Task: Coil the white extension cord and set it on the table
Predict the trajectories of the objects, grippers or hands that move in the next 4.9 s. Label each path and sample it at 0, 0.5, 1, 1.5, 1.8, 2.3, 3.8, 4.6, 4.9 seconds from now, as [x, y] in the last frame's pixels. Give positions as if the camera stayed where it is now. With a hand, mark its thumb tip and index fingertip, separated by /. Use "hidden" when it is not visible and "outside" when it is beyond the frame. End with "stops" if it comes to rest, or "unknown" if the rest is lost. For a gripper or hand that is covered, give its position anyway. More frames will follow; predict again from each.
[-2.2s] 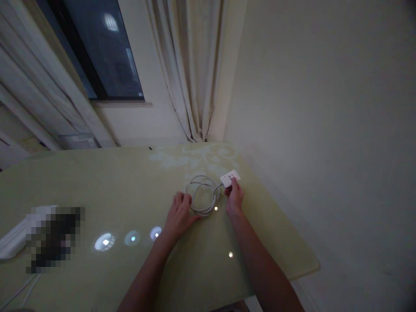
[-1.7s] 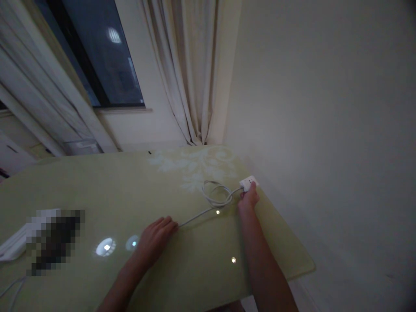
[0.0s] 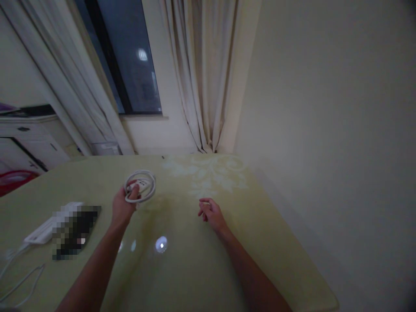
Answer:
white extension cord: [140, 186] [152, 190] [160, 196] [196, 211] [198, 215] [195, 216] [208, 208] [193, 220] [193, 207]
left hand: [142, 186]/[140, 183] [151, 186]/[146, 188] [158, 195]/[154, 195] [189, 218]/[191, 207] [194, 224]/[196, 213] [187, 223]/[190, 222] [177, 239]/[185, 212] [181, 205]/[183, 214] [173, 197]/[177, 204]
right hand: [200, 202]/[200, 202] [200, 205]/[199, 204] [194, 209]/[194, 207] [197, 211]/[211, 189] [199, 214]/[208, 191] [206, 220]/[201, 200] [222, 191]/[220, 196] [234, 188]/[232, 191] [242, 188]/[240, 193]

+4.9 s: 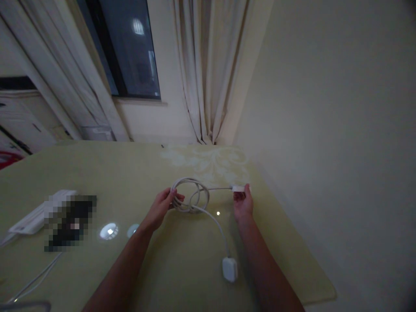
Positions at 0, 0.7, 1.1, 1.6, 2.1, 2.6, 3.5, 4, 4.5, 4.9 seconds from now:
white extension cord: [196, 200] [169, 191] [150, 186] [126, 189] [126, 189] [126, 189] [193, 202] [197, 202] [195, 201] [188, 202]
left hand: [176, 190]/[179, 197] [144, 192]/[149, 188] [122, 193]/[127, 188] [147, 186]/[146, 183] [173, 197]/[176, 197] [137, 193]/[123, 188] [196, 218]/[197, 211] [193, 211]/[195, 211] [183, 201]/[181, 191] [175, 195]/[172, 188]
right hand: [246, 183]/[243, 187] [224, 187]/[224, 189] [205, 197]/[204, 196] [203, 200]/[202, 202] [202, 201]/[202, 206] [202, 202]/[201, 207] [219, 189]/[218, 188] [196, 207]/[196, 208] [188, 221]/[188, 220] [192, 220]/[195, 220]

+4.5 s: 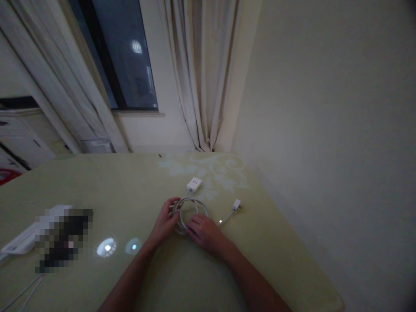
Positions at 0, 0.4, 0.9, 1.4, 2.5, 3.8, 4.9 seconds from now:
white extension cord: [193, 209] [185, 210] [192, 209] [184, 211] [194, 212] [194, 213] [187, 203]
left hand: [181, 210]/[179, 200] [173, 203]/[169, 197] [176, 206]/[178, 198] [170, 200]/[169, 197] [193, 216]/[194, 219] [128, 200]/[130, 196] [173, 196]/[172, 194]
right hand: [186, 231]/[186, 230] [189, 229]/[193, 229] [184, 232]/[181, 238] [202, 222]/[209, 231] [215, 204]/[212, 209] [229, 196]/[226, 195] [224, 197]/[218, 204]

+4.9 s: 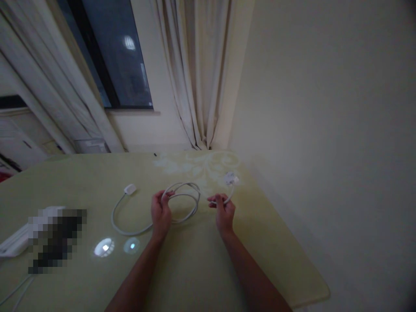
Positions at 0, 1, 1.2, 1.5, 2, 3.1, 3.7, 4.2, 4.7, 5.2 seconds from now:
white extension cord: [181, 201] [189, 203] [185, 203] [185, 204] [186, 209] [184, 209] [185, 209] [184, 213] [186, 211] [191, 218]
left hand: [167, 195]/[167, 193] [171, 191]/[176, 188] [163, 191]/[170, 188] [161, 191]/[165, 188] [164, 197]/[166, 192] [167, 193]/[166, 188] [176, 193]/[179, 194] [178, 202]/[184, 198] [177, 201]/[182, 198] [183, 205]/[188, 196]
right hand: [218, 194]/[212, 201] [204, 196]/[204, 195] [201, 201]/[204, 197] [207, 195]/[212, 191] [199, 202]/[201, 197] [195, 203]/[193, 195] [192, 208]/[192, 198] [193, 211]/[190, 202] [190, 211]/[195, 199] [195, 202]/[192, 204]

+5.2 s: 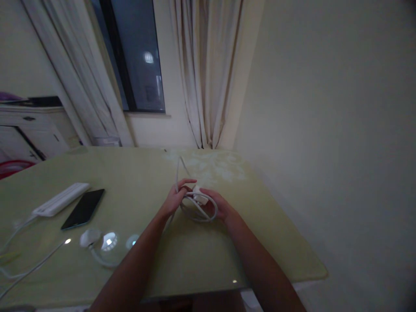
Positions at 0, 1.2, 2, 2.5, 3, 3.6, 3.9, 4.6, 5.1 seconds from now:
white extension cord: [196, 201] [182, 178] [180, 179] [178, 175] [177, 175] [179, 176] [176, 178] [187, 186] [191, 189]
left hand: [190, 188]/[195, 182] [167, 174]/[167, 177] [168, 172]/[165, 175] [165, 170]/[158, 170] [161, 174]/[160, 169] [167, 174]/[164, 169] [159, 173]/[159, 166] [202, 194]/[206, 187] [196, 189]/[194, 191]

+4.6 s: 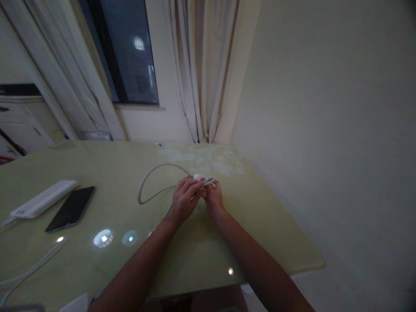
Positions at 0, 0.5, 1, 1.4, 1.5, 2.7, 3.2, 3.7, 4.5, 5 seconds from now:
white extension cord: [185, 182] [189, 185] [187, 183] [200, 187] [201, 193] [208, 185] [196, 174] [190, 175] stops
left hand: [201, 189]/[204, 183] [195, 185]/[192, 187] [185, 178]/[181, 171] [196, 184]/[200, 178] [198, 187]/[203, 184] [199, 198]/[196, 187] [165, 170]/[166, 171] [163, 178]/[159, 172] [171, 180]/[172, 180] [173, 175]/[171, 178]
right hand: [203, 181]/[207, 180] [206, 178]/[211, 175] [211, 178]/[209, 176] [208, 178]/[205, 180] [203, 186]/[203, 187] [246, 170]/[243, 175] [245, 169]/[242, 176] [244, 170]/[241, 177] [243, 170]/[239, 178] [233, 174]/[232, 178]

